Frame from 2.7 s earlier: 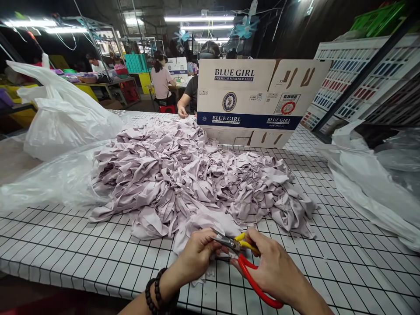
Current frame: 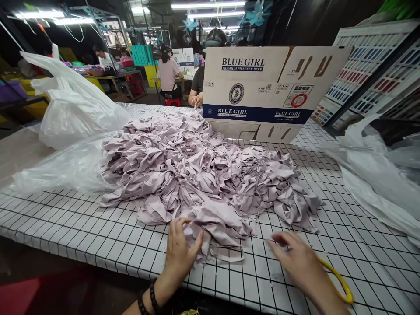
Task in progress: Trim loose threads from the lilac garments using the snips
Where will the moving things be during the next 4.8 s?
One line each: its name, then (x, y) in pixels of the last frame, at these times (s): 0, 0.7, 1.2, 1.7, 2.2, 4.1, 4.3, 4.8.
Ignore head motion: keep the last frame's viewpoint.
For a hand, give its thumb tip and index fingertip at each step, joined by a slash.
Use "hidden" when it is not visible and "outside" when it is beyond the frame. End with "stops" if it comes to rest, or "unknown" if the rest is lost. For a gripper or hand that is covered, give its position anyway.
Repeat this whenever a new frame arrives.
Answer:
snips with red and yellow handles: (326, 275) (326, 275) (326, 275) (326, 275) (326, 275) (310, 267) (259, 249) (239, 239)
lilac garment with straps: (211, 225) (201, 211) (211, 257) (214, 215) (210, 215) (210, 212) (207, 213) (206, 212)
left hand: (202, 233)/(197, 225) (173, 189)/(178, 190) unknown
right hand: (268, 244)/(270, 245) (289, 198)/(287, 196) unknown

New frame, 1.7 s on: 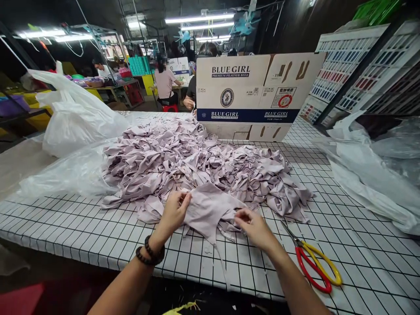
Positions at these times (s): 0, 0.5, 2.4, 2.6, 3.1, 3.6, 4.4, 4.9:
snips with red and yellow handles: (306, 254) (306, 254) (295, 248) (245, 231) (228, 224) stops
lilac garment with straps: (210, 210) (206, 210) (205, 205) stops
left hand: (192, 196)/(191, 200) (215, 243)/(220, 259) (215, 214)/(220, 223) (216, 216)/(219, 227) (214, 218)/(213, 229) (215, 219)/(213, 231) (214, 217)/(216, 231) (213, 217)/(216, 231)
right hand: (233, 219)/(233, 220) (210, 242)/(212, 245) (293, 263)/(300, 255) (239, 248)/(251, 234) (225, 236)/(237, 227) (226, 233)/(236, 228) (225, 233)/(239, 232) (224, 232)/(238, 233)

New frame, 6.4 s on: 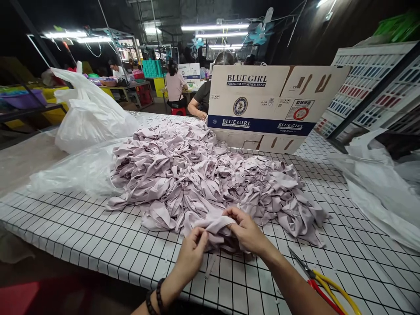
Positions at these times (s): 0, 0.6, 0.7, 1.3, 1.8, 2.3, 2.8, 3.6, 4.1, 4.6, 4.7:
lilac garment with straps: (215, 227) (216, 245) (217, 245) (213, 230) (233, 229) (235, 233) (226, 226) (242, 238) (231, 226) (232, 196) (208, 176)
left hand: (208, 232)/(210, 240) (199, 231)/(210, 229) (198, 227)/(211, 220) (180, 223)/(191, 221) (226, 228)/(222, 225) (218, 221)/(216, 222) (199, 219)/(194, 210) (231, 259)/(225, 225) (199, 222)/(203, 231) (222, 171)/(223, 173) (199, 158)/(197, 158)
right hand: (225, 221)/(222, 221) (229, 221)/(226, 214) (230, 223)/(226, 216) (253, 200)/(246, 207) (233, 198)/(230, 203) (251, 233)/(246, 207) (261, 217)/(248, 206) (250, 207)/(249, 207) (273, 206)/(272, 212) (249, 204)/(204, 231) (248, 241)/(217, 251)

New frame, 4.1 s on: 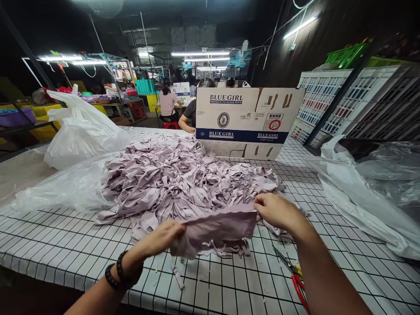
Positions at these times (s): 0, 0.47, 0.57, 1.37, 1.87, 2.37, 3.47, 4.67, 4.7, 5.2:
lilac garment with straps: (217, 228) (213, 198) (192, 182) (177, 214) hidden hidden hidden hidden hidden hidden
lilac garment with straps: hidden hidden hidden hidden (168, 208) (173, 213) (189, 245) (178, 232) (178, 232) (178, 226)
left hand: (187, 226)/(191, 236) (202, 175)/(204, 178) (183, 166)/(183, 166) (167, 216)/(166, 211) (154, 224)/(158, 228) (163, 197)/(168, 192) (202, 217)/(203, 226) (177, 186)/(183, 192) (177, 184)/(183, 190) (172, 179)/(178, 184)
right hand: (252, 206)/(252, 212) (228, 204)/(191, 233) (228, 237)/(204, 252) (170, 202)/(169, 209) (160, 188)/(161, 184) (175, 191)/(180, 197) (192, 191)/(194, 193) (195, 201)/(199, 214) (193, 202)/(198, 215) (175, 173)/(178, 180)

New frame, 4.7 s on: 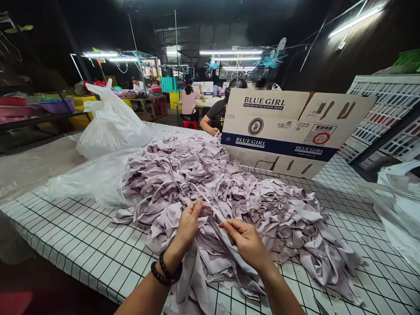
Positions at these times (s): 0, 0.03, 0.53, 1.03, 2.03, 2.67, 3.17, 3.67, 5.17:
lilac garment with straps: (199, 258) (199, 257) (197, 246) (188, 235) (195, 275) (192, 273) (190, 274) (190, 275) (191, 278)
left hand: (202, 200)/(206, 206) (201, 198)/(205, 204) (194, 189)/(199, 194) (207, 184)/(220, 193) (212, 236)/(216, 246) (203, 226)/(205, 220) (200, 225)/(206, 222) (200, 224)/(202, 233) (202, 229)/(199, 234)
right hand: (222, 223)/(224, 239) (220, 224)/(223, 241) (199, 183)/(201, 192) unknown

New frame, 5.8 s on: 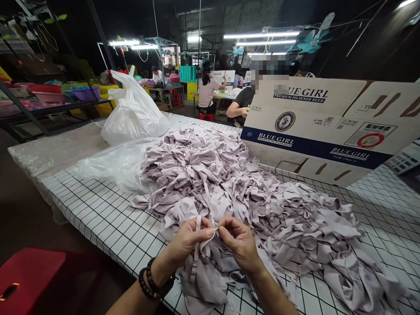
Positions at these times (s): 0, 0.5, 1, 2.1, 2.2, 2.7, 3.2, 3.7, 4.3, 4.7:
lilac garment with straps: (203, 276) (204, 276) (204, 277) (205, 279) (204, 280) (204, 278) (204, 282) (221, 297) (239, 314) (245, 291)
left hand: (215, 230)/(210, 232) (214, 227)/(209, 231) (216, 228)/(211, 232) (219, 226)/(219, 220) (219, 226)/(220, 220) (216, 228)/(215, 226) (206, 204)/(220, 209) (251, 224)/(263, 232) (271, 294)/(279, 265) (249, 282)/(251, 292)
right hand: (218, 227)/(218, 229) (216, 226)/(217, 226) (218, 228)/(218, 225) (222, 228)/(222, 224) (221, 228)/(221, 225) (227, 219)/(226, 218) (214, 245)/(211, 242) (248, 260)/(248, 260) (268, 277)/(253, 276) (266, 263)/(259, 266)

